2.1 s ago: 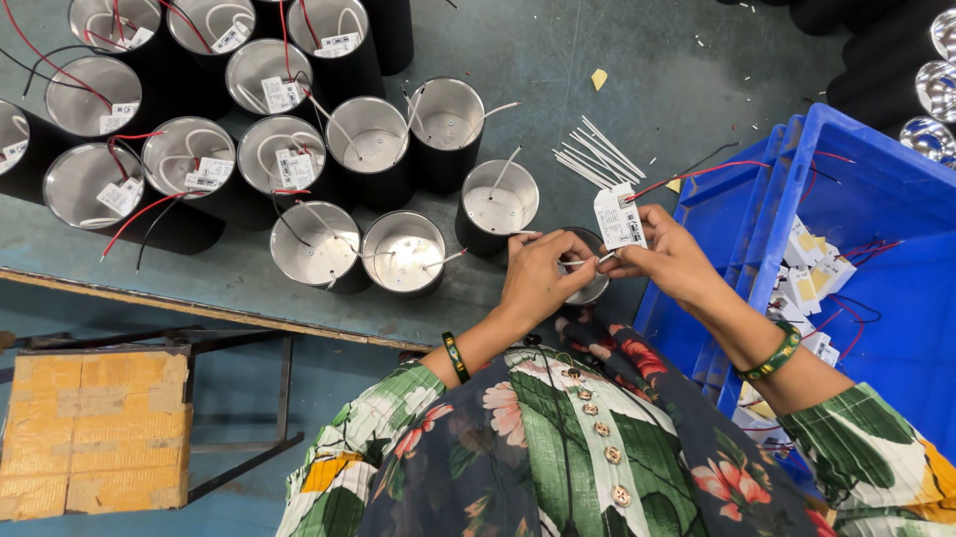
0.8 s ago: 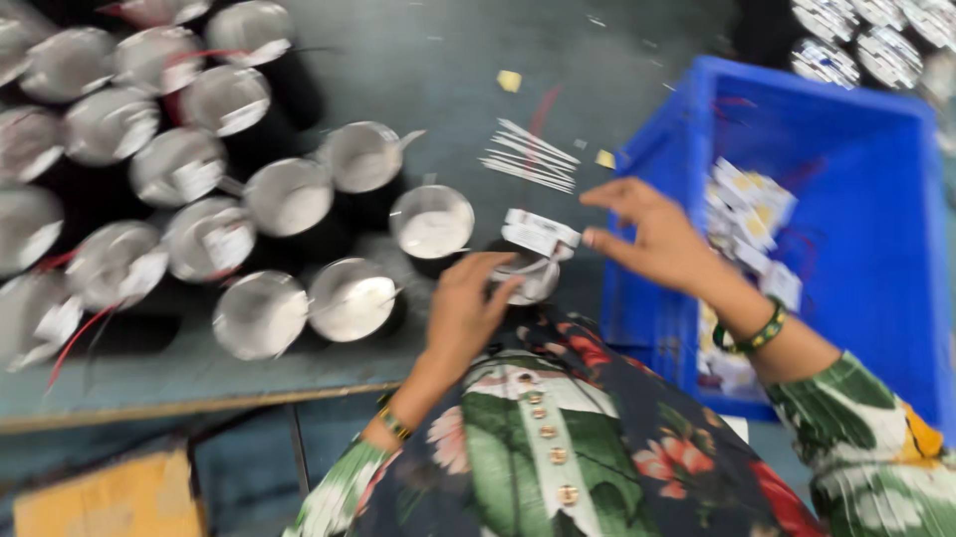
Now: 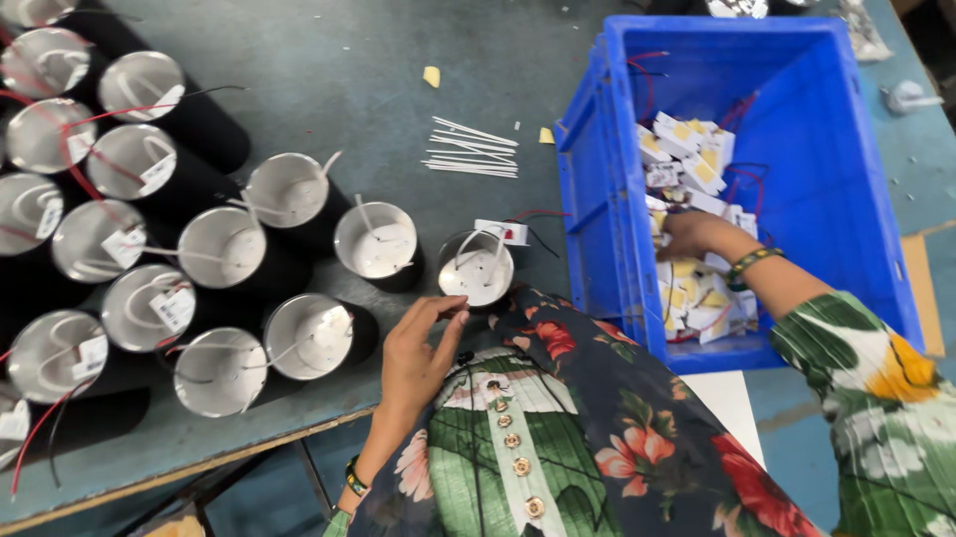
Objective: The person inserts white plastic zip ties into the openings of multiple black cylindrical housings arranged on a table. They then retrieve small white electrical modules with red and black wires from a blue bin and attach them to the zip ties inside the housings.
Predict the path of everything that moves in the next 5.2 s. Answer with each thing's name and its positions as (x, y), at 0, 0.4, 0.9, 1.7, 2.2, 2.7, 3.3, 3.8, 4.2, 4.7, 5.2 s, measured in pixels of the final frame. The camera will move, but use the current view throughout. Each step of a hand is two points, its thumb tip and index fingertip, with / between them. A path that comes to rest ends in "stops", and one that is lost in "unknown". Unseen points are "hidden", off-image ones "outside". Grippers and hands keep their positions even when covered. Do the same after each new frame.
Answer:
white electrical module with red and black wires: hidden (697, 180) (475, 226) (499, 165) (443, 189) (446, 185) (448, 189) (454, 187) (459, 184) (434, 191) (437, 194)
left hand: (463, 315)/(460, 297) (463, 310)/(460, 292) (493, 267)/(477, 237) (415, 251)/(416, 233) (409, 243)/(405, 236) (413, 249)/(409, 239) (412, 252)/(406, 243) (413, 252)/(403, 242) (412, 245)/(406, 242) stops
right hand: (645, 264)/(661, 239) (720, 166)/(701, 117) (515, 236)/(470, 195) (517, 162)/(495, 167) (448, 194)/(437, 192) (458, 215)/(442, 186) (436, 231)/(436, 183) (442, 228)/(443, 186) (445, 226)/(448, 203) (447, 219)/(429, 193) (447, 223)/(437, 196)

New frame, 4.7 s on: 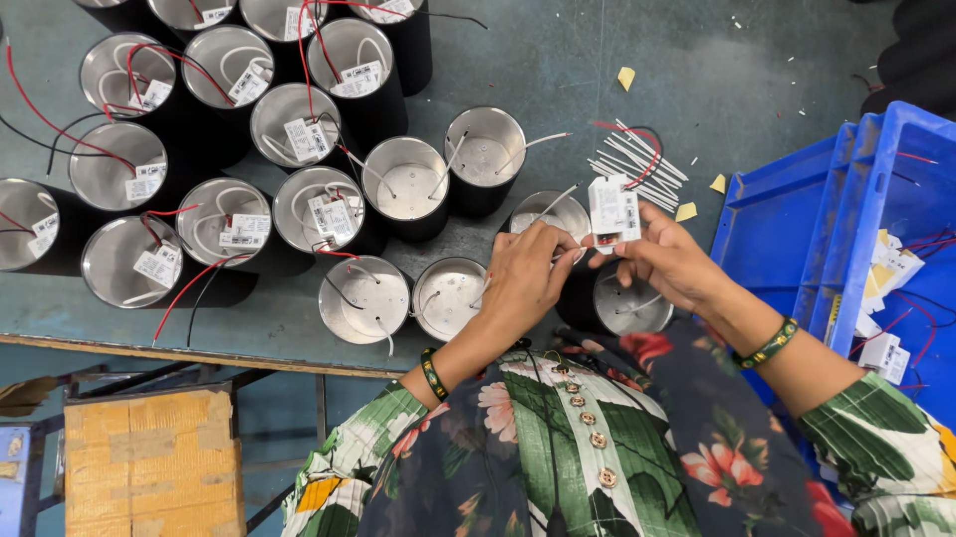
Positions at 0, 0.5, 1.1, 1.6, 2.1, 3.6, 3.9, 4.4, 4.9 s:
left hand: (578, 256)/(571, 248) (581, 260)/(571, 253) (584, 262)/(571, 256) (591, 263)/(577, 257) (592, 266)/(576, 258) (584, 245)/(575, 239) (588, 243)/(579, 237) (596, 242)/(585, 239) (582, 255)/(582, 218)
right hand: (617, 245)/(604, 210) (608, 247)/(606, 213) (609, 252)/(611, 213) (608, 257)/(613, 213) (604, 259)/(609, 216) (614, 244)/(621, 209) (614, 244)/(622, 208) (617, 243)/(626, 205) (618, 238)/(612, 199)

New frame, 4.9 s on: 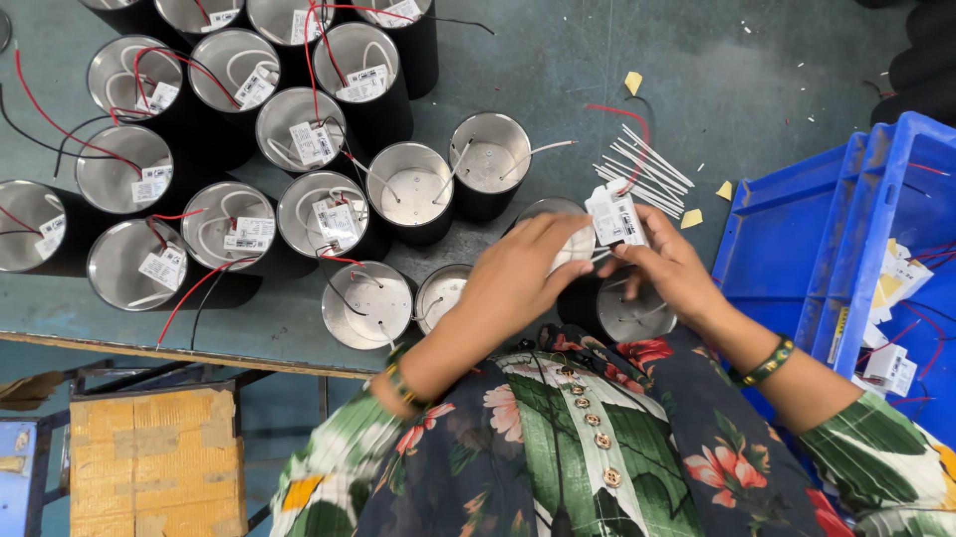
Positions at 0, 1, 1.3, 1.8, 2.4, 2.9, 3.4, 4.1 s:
white electrical module with red and black wires: (615, 216) (593, 241) stops
white electrical module with red and black wires: hidden hidden hidden hidden hidden outside (578, 321) (567, 254)
left hand: (586, 268)/(587, 231) (426, 332)/(415, 275) (418, 359)/(413, 311) (479, 328)/(481, 288) (460, 294)/(462, 279) (475, 295)/(477, 280) (568, 334)/(580, 286) (507, 292)/(503, 248)
right hand: (622, 248)/(617, 209) (654, 219)/(640, 211) (822, 192)/(829, 187) (863, 340)/(879, 327) (856, 370)/(867, 368) (950, 307)/outside (606, 311)/(581, 312) (617, 285)/(575, 225)

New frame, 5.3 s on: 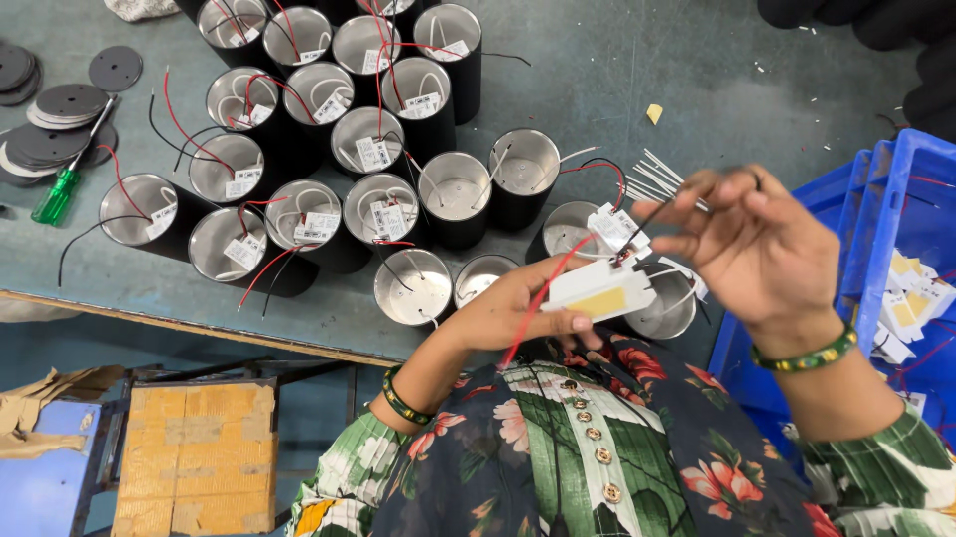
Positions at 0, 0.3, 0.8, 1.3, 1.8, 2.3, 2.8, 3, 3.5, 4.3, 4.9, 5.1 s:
white electrical module with red and black wires: (597, 292) (546, 201) (605, 226) (601, 226) (592, 230) (569, 251) (561, 256) (560, 257) (565, 251) (552, 256) (545, 259) (542, 259)
left hand: (583, 324)/(603, 273) (551, 235)/(537, 167) (532, 293)/(530, 258) (566, 323)/(564, 303) (544, 305)/(541, 293) (543, 300)/(540, 293) (545, 301)/(538, 297) (543, 300)/(536, 294) (546, 297)/(540, 282) (508, 304)/(506, 295) (517, 301)/(510, 296) (518, 302)/(511, 298)
right hand: (761, 185)/(713, 203) (616, 246)/(581, 207) (614, 248)/(593, 216) (601, 261)/(594, 219) (596, 268)/(589, 222) (575, 285)/(574, 236) (566, 291)/(567, 243) (567, 291)/(569, 243) (572, 282)/(569, 236) (565, 288)/(553, 248) (556, 288)/(549, 245) (553, 289)/(547, 245)

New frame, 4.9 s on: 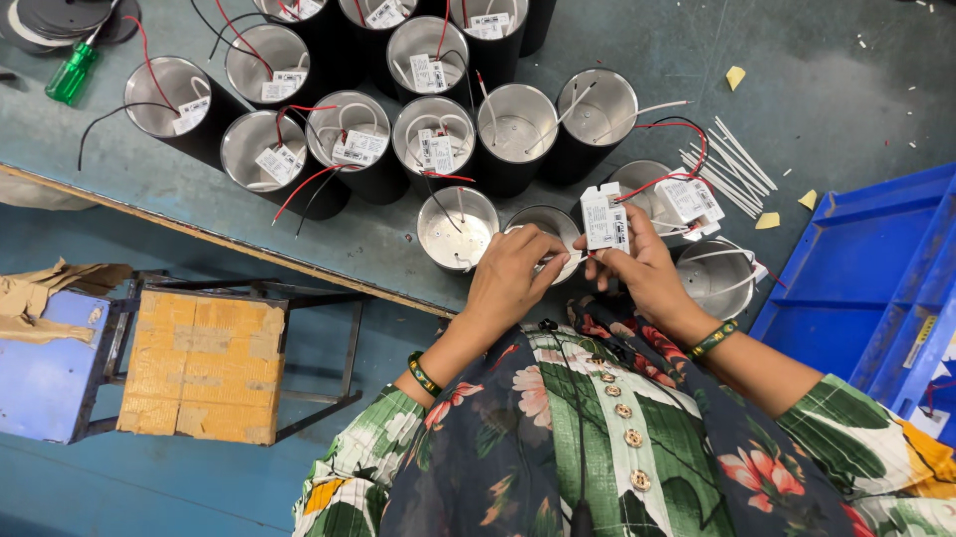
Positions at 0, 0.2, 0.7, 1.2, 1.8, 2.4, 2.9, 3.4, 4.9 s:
left hand: (567, 259)/(560, 254) (567, 261)/(560, 255) (572, 258)/(562, 256) (570, 258)/(569, 247) (532, 270)/(537, 255) (550, 285)/(554, 271) (520, 274)/(524, 260) (462, 280)/(465, 258) (471, 257)/(455, 248)
right hand: (603, 252)/(603, 206) (600, 253)/(600, 206) (600, 251)/(603, 206) (596, 253)/(606, 199) outside (933, 324)/(908, 311) (892, 358)/(917, 359) unknown

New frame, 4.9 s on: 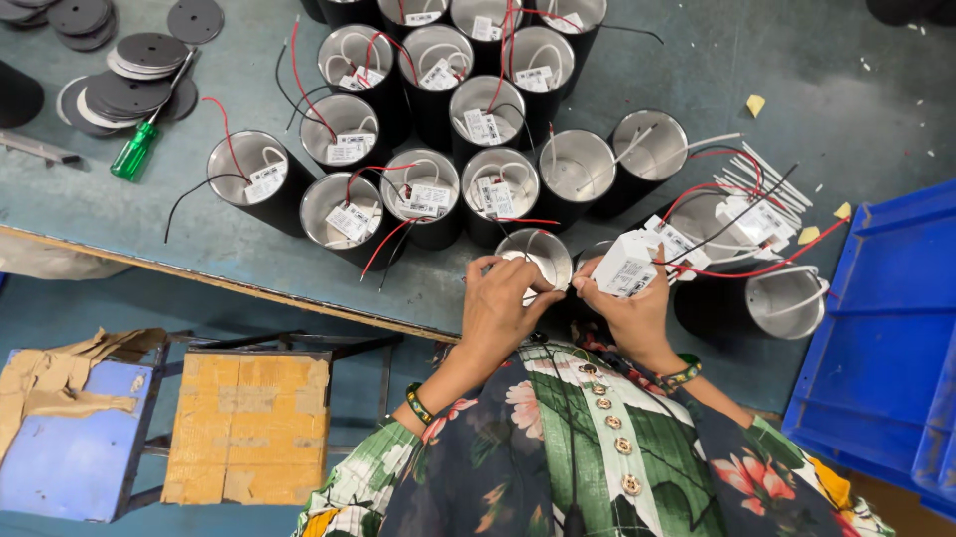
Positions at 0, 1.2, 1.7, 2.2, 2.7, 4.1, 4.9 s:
white electrical module with red and black wires: (627, 264) (614, 251) (611, 255) (609, 255) (605, 243) (609, 248) (615, 248)
left hand: (562, 295)/(545, 287) (578, 290)/(572, 282) (578, 289)/(569, 284) (581, 283)/(572, 281) (582, 275)/(574, 270) (562, 270)/(560, 260) (569, 279)/(565, 270)
right hand: (581, 282)/(587, 274) (608, 283)/(609, 232) (603, 286)/(624, 214) (600, 286)/(618, 215) (601, 278)/(599, 229) (600, 277)/(600, 241) (600, 277)/(611, 229)

